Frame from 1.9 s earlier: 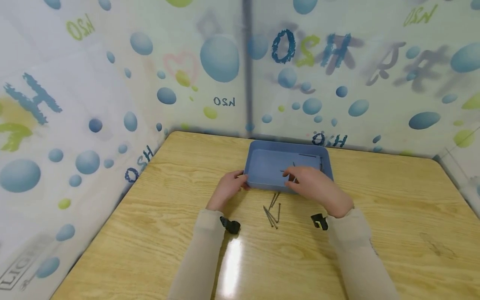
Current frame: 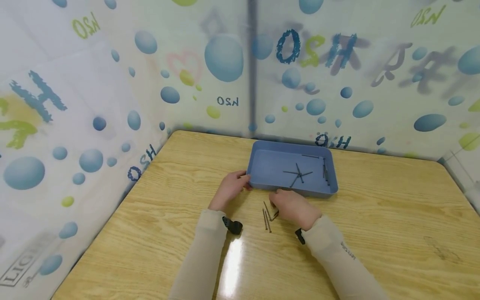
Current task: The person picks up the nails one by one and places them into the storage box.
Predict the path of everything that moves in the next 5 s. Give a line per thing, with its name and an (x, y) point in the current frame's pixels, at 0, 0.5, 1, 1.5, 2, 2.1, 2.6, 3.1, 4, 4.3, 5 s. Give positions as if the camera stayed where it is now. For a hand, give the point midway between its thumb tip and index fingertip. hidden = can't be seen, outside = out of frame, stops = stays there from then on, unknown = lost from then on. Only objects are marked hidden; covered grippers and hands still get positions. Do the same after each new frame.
dark metal nail: (275, 214) (272, 208) (273, 207) (276, 202) (288, 198) (289, 194) (296, 178) (301, 172) (305, 174) stops
right hand: (273, 209) (272, 209) (271, 209) (272, 207) (276, 193) (277, 189) (287, 172) (297, 168) (304, 177) (304, 179) (302, 175)

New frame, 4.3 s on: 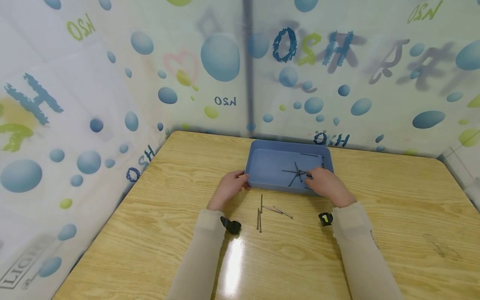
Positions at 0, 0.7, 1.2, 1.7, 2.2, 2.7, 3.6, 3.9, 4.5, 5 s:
right hand: (302, 178) (300, 174) (286, 172) (270, 186) (267, 200) (270, 207) (271, 206) (270, 205) (269, 206) (273, 202)

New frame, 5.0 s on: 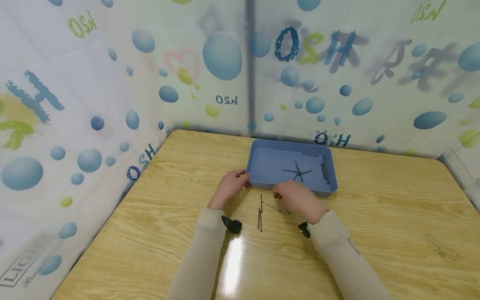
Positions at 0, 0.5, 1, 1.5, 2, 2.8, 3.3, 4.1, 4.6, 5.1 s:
dark metal nail: (286, 208) (288, 202) (292, 185) (293, 170) (292, 165) (288, 166) (289, 166) (292, 171) stops
right hand: (274, 202) (280, 198) (287, 183) (294, 168) (291, 166) (290, 173) (293, 167) (294, 171) (295, 176) (271, 191)

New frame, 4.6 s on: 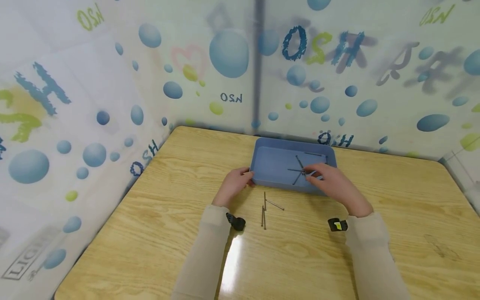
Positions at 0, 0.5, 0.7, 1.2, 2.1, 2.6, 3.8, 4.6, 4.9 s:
dark metal nail: (275, 204) (275, 204) (275, 204) (275, 204) (275, 202) (274, 200) (276, 197) (296, 170) (302, 163)
right hand: (300, 175) (276, 190) (274, 194) (274, 200) (270, 204) (271, 204) (274, 199) (291, 177) (297, 168)

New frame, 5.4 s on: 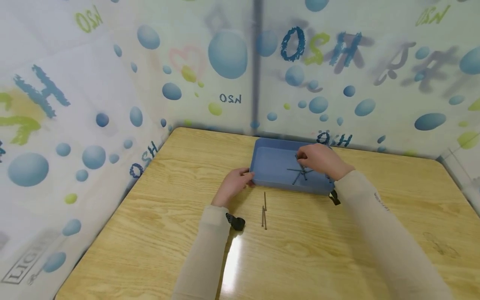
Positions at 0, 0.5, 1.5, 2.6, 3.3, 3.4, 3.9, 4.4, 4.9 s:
dark metal nail: (299, 160) (288, 158) (287, 163) (290, 164) stops
right hand: (293, 162) (287, 161) (287, 165) (286, 166) (282, 175) (282, 175) (265, 188) (258, 205) (257, 208)

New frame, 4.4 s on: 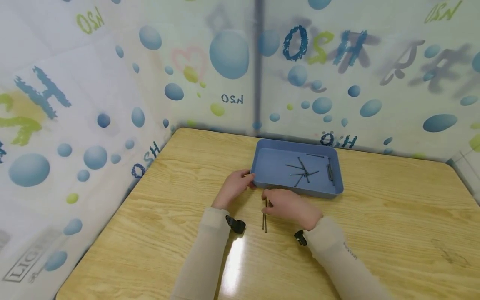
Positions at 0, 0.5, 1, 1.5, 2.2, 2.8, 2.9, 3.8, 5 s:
dark metal nail: (263, 220) hidden hidden hidden hidden hidden hidden (270, 204) (285, 174)
right hand: (259, 207) (258, 210) (261, 208) (260, 204) (263, 213) (263, 212) (263, 212) (264, 207) (286, 172)

